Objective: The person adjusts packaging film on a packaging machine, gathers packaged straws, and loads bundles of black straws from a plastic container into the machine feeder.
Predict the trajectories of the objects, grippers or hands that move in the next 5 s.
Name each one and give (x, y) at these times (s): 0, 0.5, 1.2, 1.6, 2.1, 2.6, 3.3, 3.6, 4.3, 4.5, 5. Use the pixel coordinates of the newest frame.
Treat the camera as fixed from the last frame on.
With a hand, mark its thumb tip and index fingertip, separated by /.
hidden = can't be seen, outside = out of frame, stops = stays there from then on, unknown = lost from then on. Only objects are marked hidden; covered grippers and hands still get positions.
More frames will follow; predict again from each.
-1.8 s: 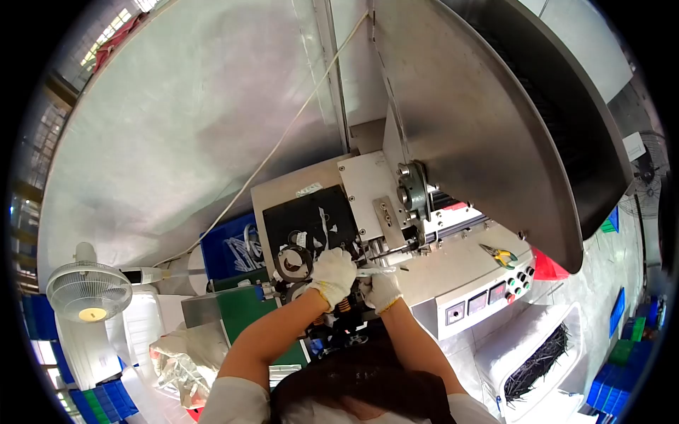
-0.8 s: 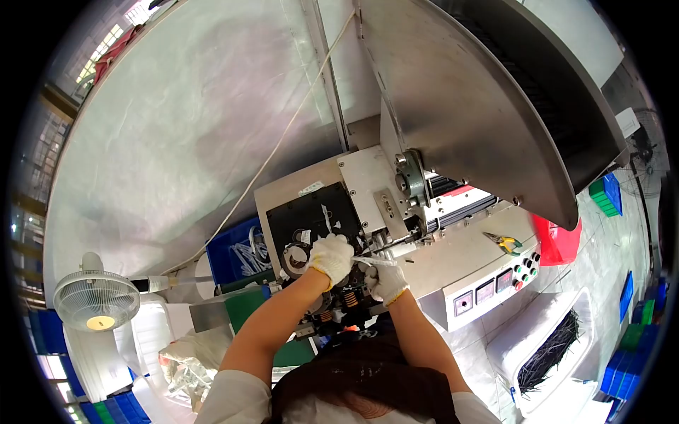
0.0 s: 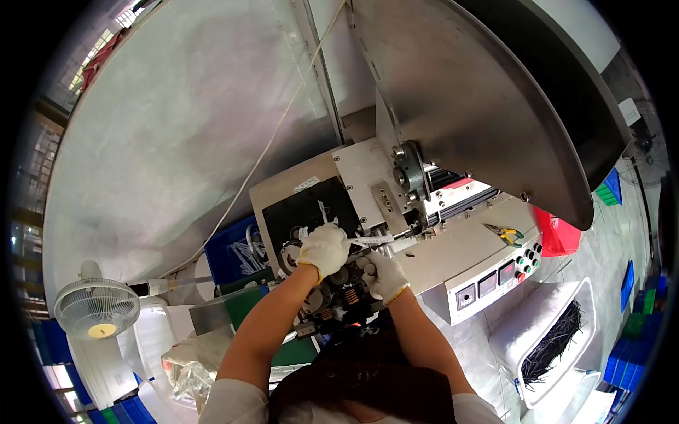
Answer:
short scrap of white packaging film: (367, 241) (370, 260) (373, 258) (334, 235) hidden hidden hidden hidden hidden hidden hidden
left hand: (346, 243)/(340, 243) (347, 263)/(340, 260) (342, 258)/(341, 253) (319, 239)/(314, 239) (313, 312)/(321, 302) (174, 388)/(166, 386) (208, 317)/(199, 310) (231, 330)/(227, 325) (255, 328)/(250, 324) (258, 325)/(254, 324) (292, 297)/(285, 292)
right hand: (368, 251)/(363, 257) (366, 269)/(367, 267) (370, 253)/(363, 255) (353, 265)/(353, 251) (305, 305)/(292, 293) (288, 335)/(282, 321) (348, 267)/(347, 260) (349, 268)/(341, 262) (345, 268)/(338, 262) (346, 267)/(339, 261) (342, 262)/(333, 255)

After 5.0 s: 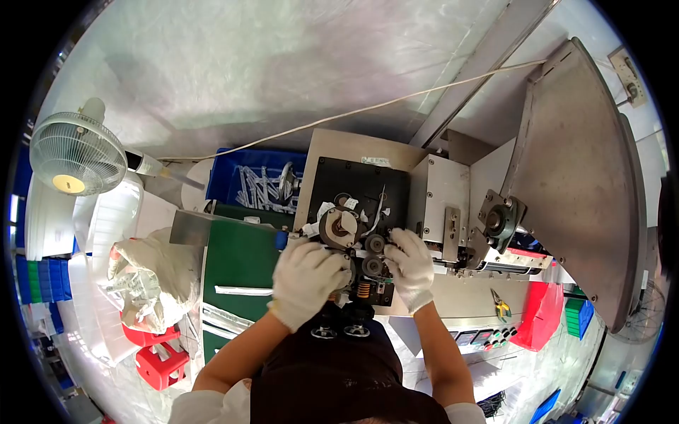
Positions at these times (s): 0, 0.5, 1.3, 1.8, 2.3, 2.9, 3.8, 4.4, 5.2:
left hand: (340, 270)/(338, 262) (403, 250)/(404, 246) (406, 289)/(402, 283) (401, 284)/(404, 272) (383, 298)/(381, 294) (380, 316)/(385, 308) (373, 320)/(379, 312) (366, 322)/(368, 317) (374, 323)/(384, 312)
right hand: (392, 259)/(392, 248) (417, 278)/(405, 273) (414, 291)/(381, 281) (432, 258)/(422, 257) (399, 271)/(406, 268) (421, 265)/(419, 266) (423, 261)/(418, 264) (419, 256)/(412, 265) unknown

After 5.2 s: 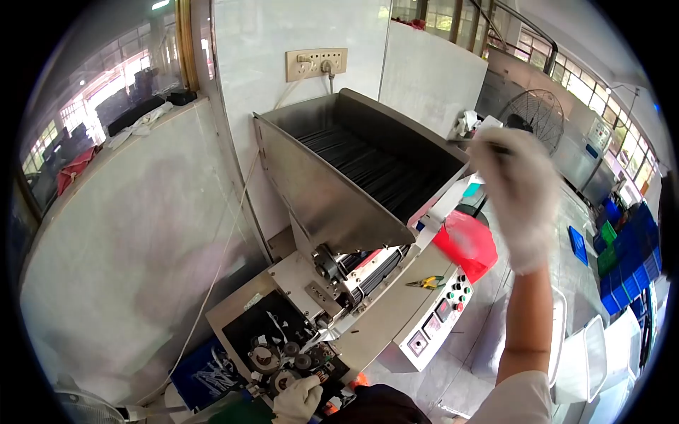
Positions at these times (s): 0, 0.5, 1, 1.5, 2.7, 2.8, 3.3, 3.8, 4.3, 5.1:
long strip of white packaging film: hidden hidden hidden hidden hidden hidden (322, 335) (320, 338) (309, 346) (297, 355)
left hand: (317, 388)/(315, 379) (312, 336)/(307, 328) (314, 338)/(307, 340) (308, 339)/(305, 339) (308, 334)/(302, 336) (309, 333)/(303, 336) (303, 337)/(299, 339) (295, 350)/(291, 358) (294, 357)/(291, 362) (278, 374)/(277, 381)
right hand: (475, 151)/(481, 145) (350, 327)/(342, 337) (325, 331)/(324, 338) (321, 335)/(320, 341) (318, 339)/(318, 344) (318, 338)/(318, 345) (310, 341)/(310, 349) (302, 347)/(304, 353) (306, 357)/(305, 363) (332, 349)/(330, 339)

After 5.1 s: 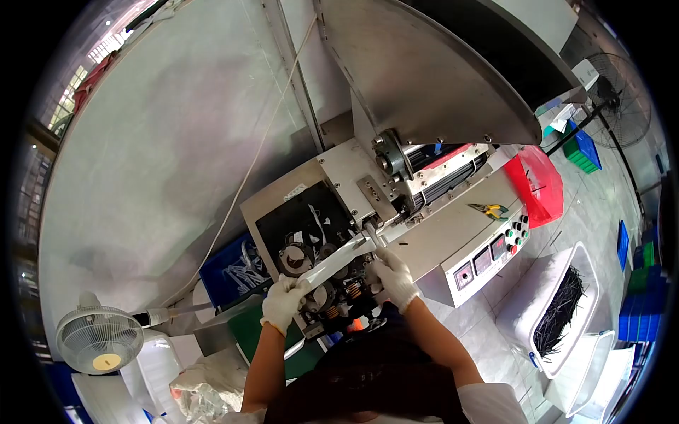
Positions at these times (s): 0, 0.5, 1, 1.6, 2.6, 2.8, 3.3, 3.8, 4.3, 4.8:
long strip of white packaging film: (334, 262) (338, 256) (322, 262) (334, 258) (330, 260) (320, 265) (279, 298) (236, 360) outside outside
left hand: (307, 283)/(305, 291) (297, 291)/(290, 287) (277, 275)/(292, 282) (297, 284)/(297, 283) (293, 282)/(292, 286) (286, 285)/(283, 289) (246, 324)/(251, 326) (208, 393)/(214, 394) outside unknown
right hand: (375, 262)/(375, 248) (452, 288)/(465, 275) (495, 265)/(502, 259) (506, 256)/(494, 263) (497, 246)/(507, 237) (483, 279)/(494, 266) (461, 305)/(470, 289) (442, 298)/(444, 286) (398, 297)/(402, 287) (361, 306)/(365, 295)

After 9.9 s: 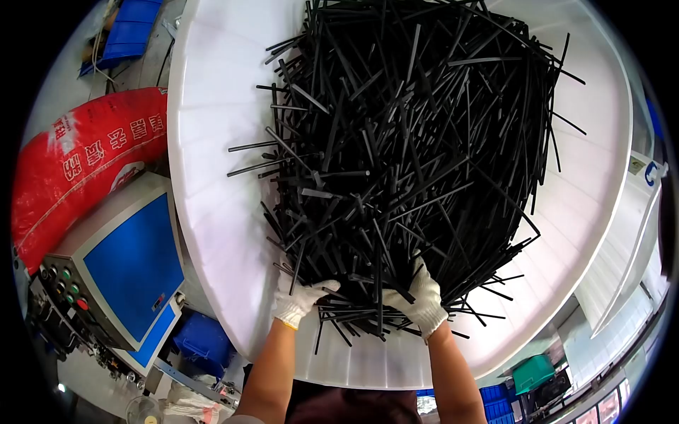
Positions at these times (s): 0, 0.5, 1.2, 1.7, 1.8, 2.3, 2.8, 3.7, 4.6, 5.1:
bundle of black straws: (361, 254) (350, 259) (361, 233) (372, 235) (366, 237) (365, 265) (386, 292) (431, 207) (364, 297) (444, 307)
left hand: (315, 278)/(302, 250) (338, 311)/(317, 272) (356, 284)/(324, 230) (372, 301)/(329, 247) (365, 297)/(324, 247) (365, 326)/(347, 260) (374, 423)/(353, 337) (422, 299)/(425, 235) (328, 333)/(356, 301) (431, 333)/(449, 309)
right hand: (374, 295)/(417, 258) (370, 304)/(378, 287) (366, 278)/(389, 241) (361, 306)/(393, 253) (365, 304)/(394, 253) (365, 320)/(375, 291) (391, 382)/(414, 388) (395, 296)/(461, 216) (332, 324)/(353, 303) (422, 319)/(424, 301)

